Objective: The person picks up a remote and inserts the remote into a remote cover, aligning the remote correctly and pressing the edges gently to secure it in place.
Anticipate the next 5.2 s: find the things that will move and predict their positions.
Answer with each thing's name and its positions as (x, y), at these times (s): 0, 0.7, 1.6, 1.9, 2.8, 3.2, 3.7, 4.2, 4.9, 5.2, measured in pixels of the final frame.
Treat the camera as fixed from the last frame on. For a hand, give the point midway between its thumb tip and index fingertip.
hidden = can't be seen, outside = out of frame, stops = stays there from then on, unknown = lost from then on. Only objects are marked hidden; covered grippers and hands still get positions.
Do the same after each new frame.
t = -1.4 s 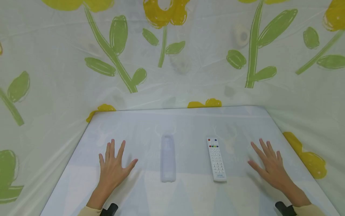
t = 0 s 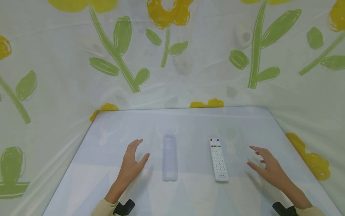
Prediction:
white remote control: (218, 159) (218, 159) (218, 159) (218, 159) (217, 160) (217, 159) (217, 154) (213, 150) (202, 145) (198, 144)
left hand: (144, 148) (166, 148) (191, 152) (197, 152) (211, 153) (211, 154) (210, 149) (207, 144) (197, 139) (192, 138)
right hand: (248, 156) (241, 152) (231, 153) (228, 153) (221, 153) (221, 155) (220, 151) (218, 147) (206, 141) (202, 140)

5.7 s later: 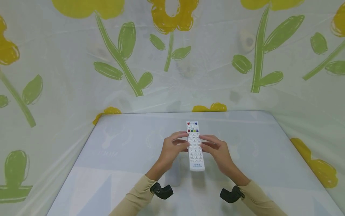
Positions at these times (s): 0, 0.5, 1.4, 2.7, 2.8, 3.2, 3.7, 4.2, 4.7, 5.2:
white remote control: (195, 145) (190, 141) (184, 136) (176, 128) (176, 127) (175, 124) (173, 123) (172, 123) (173, 124) (173, 126)
left hand: (188, 139) (183, 136) (178, 135) (170, 130) (170, 130) (169, 127) stops
right hand: (199, 141) (195, 140) (187, 135) (179, 130) (179, 130) (179, 127) (177, 122) stops

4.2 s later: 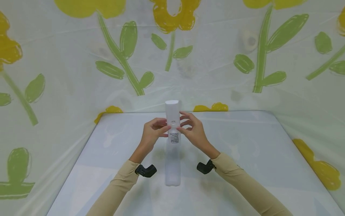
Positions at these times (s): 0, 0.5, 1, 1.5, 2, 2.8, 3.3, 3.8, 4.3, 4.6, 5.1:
white remote control: (173, 122) (174, 123) (174, 126) (174, 128) (173, 129) (172, 132) (172, 133) stops
left hand: (168, 124) (168, 123) (169, 125) (170, 127) (169, 129) (168, 133) (168, 133) stops
right hand: (178, 120) (177, 120) (177, 122) (177, 124) (176, 126) (175, 132) (175, 141) (176, 148) (176, 152) stops

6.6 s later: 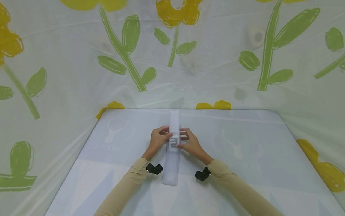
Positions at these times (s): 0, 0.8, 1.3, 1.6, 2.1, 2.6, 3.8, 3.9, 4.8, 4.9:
white remote control: (174, 131) (174, 132) (175, 132) (178, 130) (180, 123) (183, 119) (191, 114) stops
translucent silicone remote cover: (172, 161) (172, 161) (171, 163) (173, 162) (176, 160) (181, 155) (187, 153) (187, 152) (189, 150) (189, 150)
left hand: (170, 131) (167, 139) (169, 140) (169, 139) (172, 133) (175, 130) (182, 126) (182, 126) (183, 123) (184, 123)
right hand: (177, 138) (176, 137) (177, 136) (179, 134) (183, 128) (186, 128) (195, 125) (196, 125) (197, 123) (197, 122)

